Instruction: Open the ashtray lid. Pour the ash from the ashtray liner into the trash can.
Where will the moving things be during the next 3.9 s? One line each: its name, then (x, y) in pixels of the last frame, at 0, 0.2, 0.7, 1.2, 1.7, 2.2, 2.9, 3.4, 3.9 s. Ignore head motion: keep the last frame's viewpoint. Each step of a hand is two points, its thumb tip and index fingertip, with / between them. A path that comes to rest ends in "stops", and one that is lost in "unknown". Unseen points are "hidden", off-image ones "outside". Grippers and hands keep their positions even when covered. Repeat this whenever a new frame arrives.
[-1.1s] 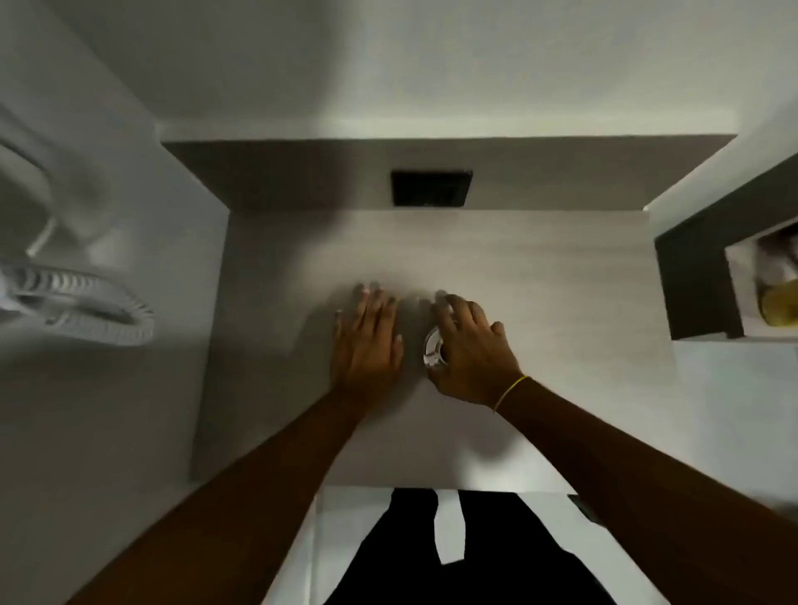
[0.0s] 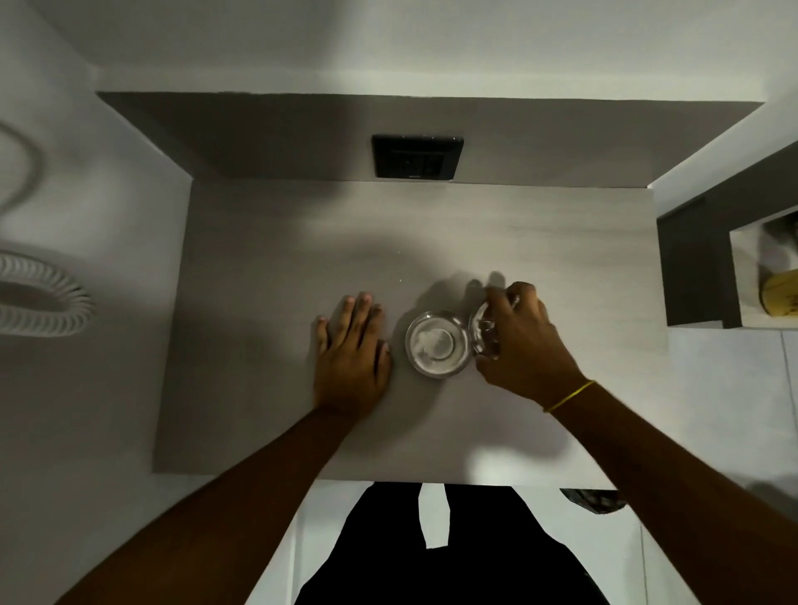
round steel ashtray lid with center hole: (495, 329) (507, 336) (509, 335) (523, 336) stops
round steel ashtray liner bowl: (438, 344) (438, 344) (438, 344) (437, 344) (479, 336) (710, 422) (712, 499) (624, 458) (617, 452)
left hand: (380, 343)/(372, 307) (379, 342)/(372, 306) (379, 343)/(372, 306) (379, 342)/(371, 306) (429, 402)/(433, 364) (671, 482)/(697, 471) (650, 488)/(680, 472) stops
right hand: (479, 362)/(489, 294) (492, 369)/(504, 300) (494, 362)/(512, 303) (460, 344)/(453, 314) (513, 330)/(501, 311) (731, 445)/(748, 418) (705, 505)/(757, 490) (629, 479)/(623, 441) (626, 471)/(618, 442)

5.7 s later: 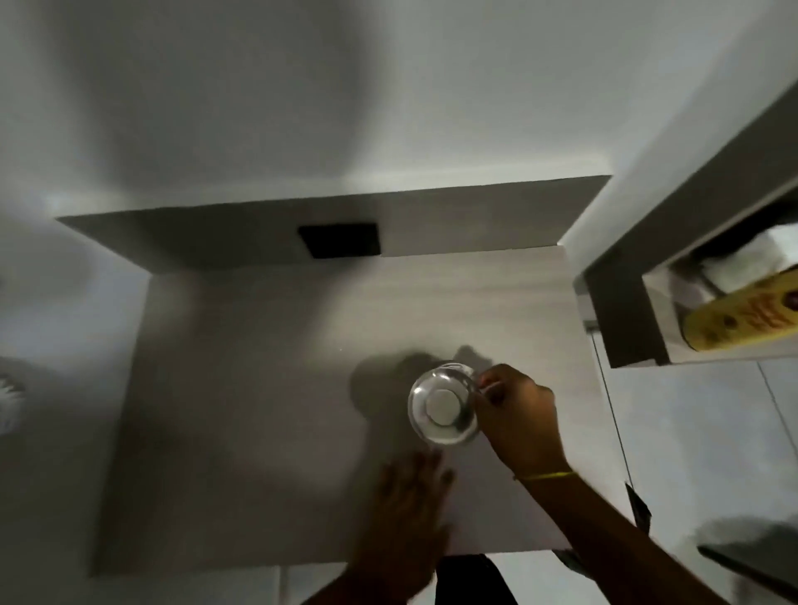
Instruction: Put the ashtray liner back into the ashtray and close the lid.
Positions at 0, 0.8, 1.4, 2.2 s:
round steel ashtray lid with center hole: (460, 394) (460, 394) (442, 396) (359, 385)
round steel ashtray liner bowl: (444, 405) (373, 390) (373, 389) hidden
left hand: (450, 531)/(449, 472) (326, 424)/(309, 385) stops
right hand: (478, 397)/(479, 397) (401, 377)/(401, 378) (421, 431)/(432, 366) (347, 427)/(348, 359)

